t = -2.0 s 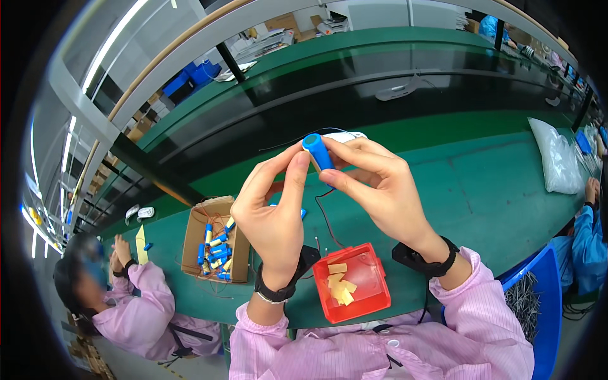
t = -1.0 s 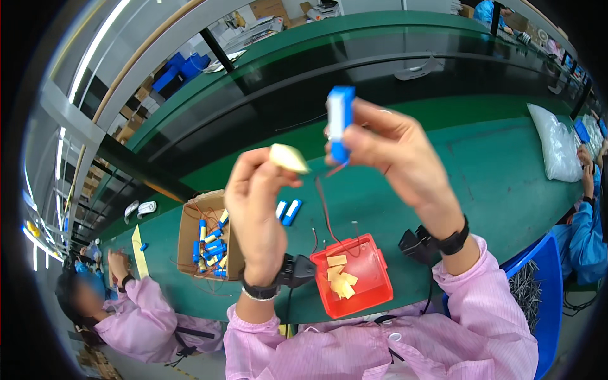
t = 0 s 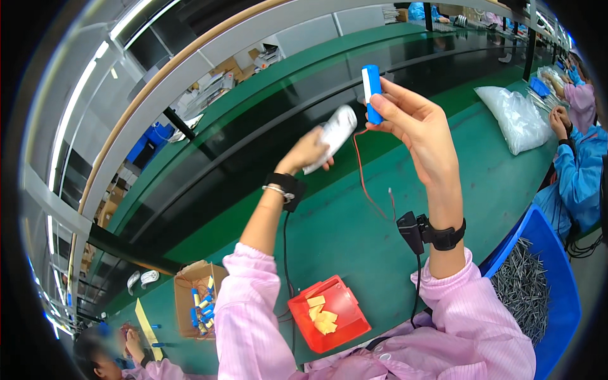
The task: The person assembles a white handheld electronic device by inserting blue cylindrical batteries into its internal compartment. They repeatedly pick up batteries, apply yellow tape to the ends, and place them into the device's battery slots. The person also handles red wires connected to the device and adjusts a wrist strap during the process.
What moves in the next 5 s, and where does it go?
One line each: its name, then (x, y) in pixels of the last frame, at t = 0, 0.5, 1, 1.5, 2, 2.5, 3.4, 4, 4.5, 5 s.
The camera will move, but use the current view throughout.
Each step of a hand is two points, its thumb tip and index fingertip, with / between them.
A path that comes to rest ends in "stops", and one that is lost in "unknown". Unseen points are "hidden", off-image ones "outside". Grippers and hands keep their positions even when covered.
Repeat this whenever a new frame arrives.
blue battery with red wire: (372, 94) (289, 137) (276, 170) (254, 168) (239, 192) (226, 216) stops
white plastic device housing: (332, 138) (282, 126) (270, 159) (261, 170) (250, 177) (231, 212) stops
blue battery with red wire: hidden hidden hidden hidden hidden hidden (140, 263) (127, 238) (151, 217) (227, 224)
yellow tape backing piece: hidden hidden hidden hidden hidden hidden hidden (124, 251) (147, 224) (221, 222)
left hand: (328, 147)/(329, 137) (289, 172)/(259, 117) (306, 200)/(258, 150) (256, 182)/(270, 180) (257, 154)/(261, 162) (207, 252)/(214, 256) (134, 265)/(134, 258) (136, 238)/(121, 237) (160, 221)/(142, 216) (218, 229)/(214, 223)
right hand: (374, 102)/(370, 81) (296, 164)/(301, 118) (290, 192)/(285, 162) (301, 171)/(286, 144) (356, 115)/(343, 93) (379, 99)/(369, 81) (258, 221)/(246, 192) (215, 347)/(211, 321) (230, 343)/(208, 303) (231, 241)/(219, 215)

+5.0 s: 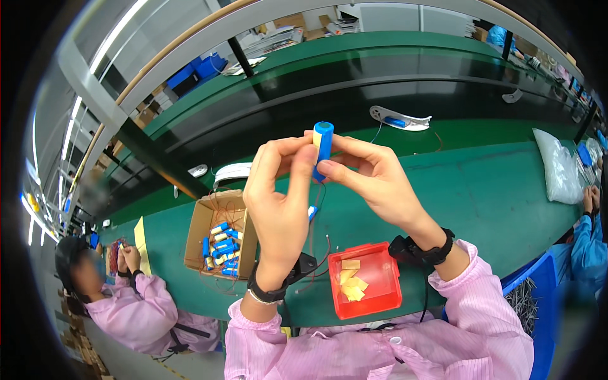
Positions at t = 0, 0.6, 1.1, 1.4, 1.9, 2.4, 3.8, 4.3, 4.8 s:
blue battery with red wire: (322, 149) (331, 145) (333, 141) (393, 100) (449, 84) (429, 84) (379, 91) (324, 111) hidden
yellow tape backing piece: (315, 144) (320, 145) (320, 141) (310, 168) (371, 268) stops
white plastic device housing: (234, 172) (234, 172) (234, 172) (234, 172) (234, 172) (284, 168) (374, 84) (326, 121) (387, 105)
left hand: (312, 150)/(308, 143) (314, 142)/(315, 135) (314, 138)/(314, 137) (305, 166)/(309, 165) (333, 202)/(328, 207) (296, 166)/(296, 159) (373, 86)/(394, 80) (313, 93)/(321, 95) (277, 166)/(276, 169)
right hand: (322, 168)/(309, 139) (333, 166)/(328, 133) (338, 165)/(330, 129) (394, 113)/(380, 92) (453, 89)/(440, 76) (440, 95)/(429, 75) (389, 125)/(392, 97) (446, 97)/(441, 75) (450, 94)/(439, 76)

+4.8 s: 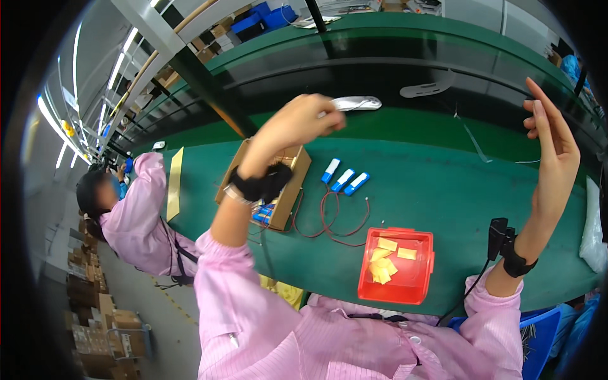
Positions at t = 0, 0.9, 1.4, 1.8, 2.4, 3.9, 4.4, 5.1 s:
blue battery with red wire: hidden (274, 112) (450, 103) (473, 108) (455, 87) (474, 115) (479, 104) (579, 135)
yellow tape backing piece: hidden (270, 116) (439, 101) hidden hidden (476, 110) (441, 130) hidden
left hand: (346, 120)/(344, 123) (279, 124)/(280, 109) (431, 104)/(428, 88) (462, 100)/(463, 85) (430, 68)/(431, 65) (461, 101)/(463, 84) (436, 125)/(432, 122) (481, 111)/(467, 107)
right hand: (539, 107)/(533, 86) (492, 110)/(483, 88) (467, 126)/(449, 89) (491, 135)/(467, 113) (483, 119)/(477, 88) (489, 118)/(466, 97) (484, 110)/(480, 93) (589, 148)/(581, 126)

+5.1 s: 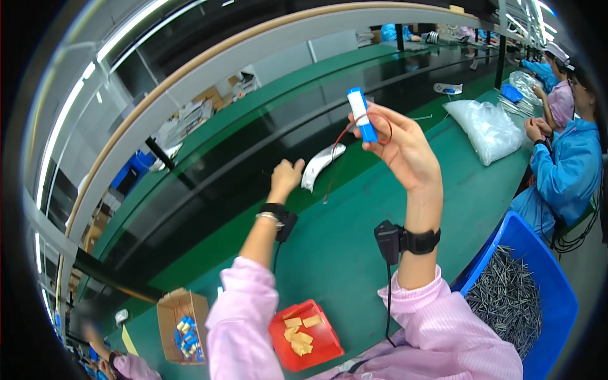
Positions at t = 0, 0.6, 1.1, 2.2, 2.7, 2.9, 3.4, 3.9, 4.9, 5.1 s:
blue battery with red wire: (362, 115) (320, 134) (290, 156) (258, 174) (247, 176) (247, 176) (249, 184) hidden hidden hidden
white plastic device housing: (321, 162) (285, 115) (239, 153) (246, 165) (236, 173) (235, 173) (253, 177) (234, 185) (210, 213) (210, 213)
left hand: (305, 163)/(295, 168) (296, 150)/(287, 135) (275, 176)/(262, 166) (297, 200)/(260, 177) (298, 205)/(252, 178) (294, 208)/(254, 180) (248, 196)/(257, 199) (236, 162)/(240, 164) (284, 222)/(277, 201) (286, 230)/(278, 206)
right hand: (379, 113)/(361, 103) (325, 146)/(320, 114) (295, 164)/(288, 134) (260, 185)/(262, 155) (257, 197)/(248, 168) (260, 202)/(247, 174) (269, 207)/(251, 184) (319, 141)/(306, 127) (234, 278)/(229, 270) (233, 281)/(231, 276)

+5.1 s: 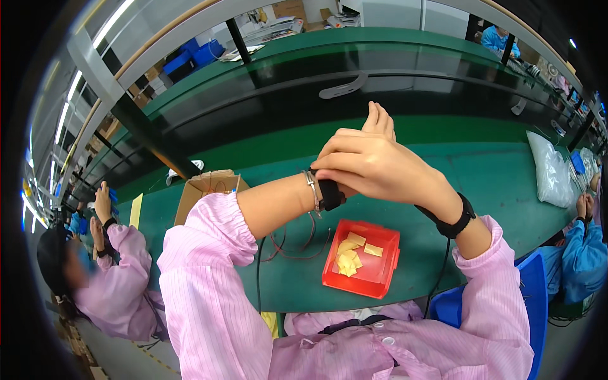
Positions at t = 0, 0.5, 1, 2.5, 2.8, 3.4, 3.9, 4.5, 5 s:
white plastic device housing: (182, 170) (182, 170) (182, 170) (182, 170) (182, 170) (182, 170) (182, 170) (182, 170) (294, 139)
left hand: (376, 152)/(380, 126) (364, 167)/(370, 150) (353, 198)/(354, 192) (358, 225)/(359, 219) (364, 222)/(363, 217) (377, 216)/(384, 211) (350, 222)/(360, 213) (270, 210)/(269, 213) (297, 207)/(287, 194)
right hand: (329, 173)/(329, 166) (313, 154)/(322, 158) (316, 150)/(324, 155) (303, 175)/(318, 191) (304, 147)/(315, 164) (308, 207)/(295, 192) (313, 246)/(292, 220) (406, 96)/(392, 89) (317, 151)/(314, 126)

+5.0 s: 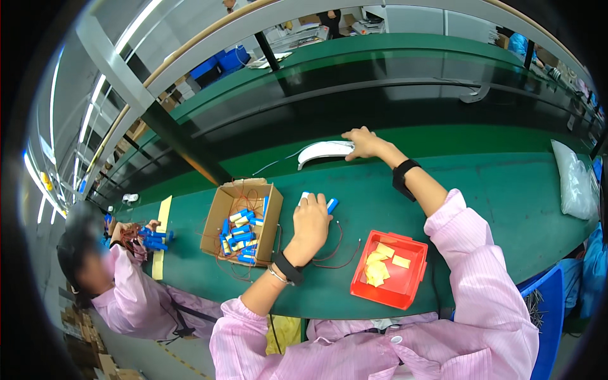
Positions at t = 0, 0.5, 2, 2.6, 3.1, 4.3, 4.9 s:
white plastic device housing: (326, 149) (356, 138) (405, 158) (396, 158) (398, 160) (353, 120) (345, 120)
blue battery with red wire: hidden hidden (313, 210) (377, 168) (385, 166) (353, 103) (343, 109)
left hand: (329, 217)/(319, 203) (330, 218)/(323, 207) (316, 228)/(305, 213) (373, 183)/(362, 171) (375, 182)/(368, 171) (347, 105)/(360, 118) (342, 107)/(348, 118)
right hand: (349, 161)/(345, 135) (369, 149)/(367, 125) (422, 102)/(414, 114) (415, 104)/(409, 110) (417, 106)/(409, 113) (452, 92)/(433, 89) (544, 116)/(532, 96)

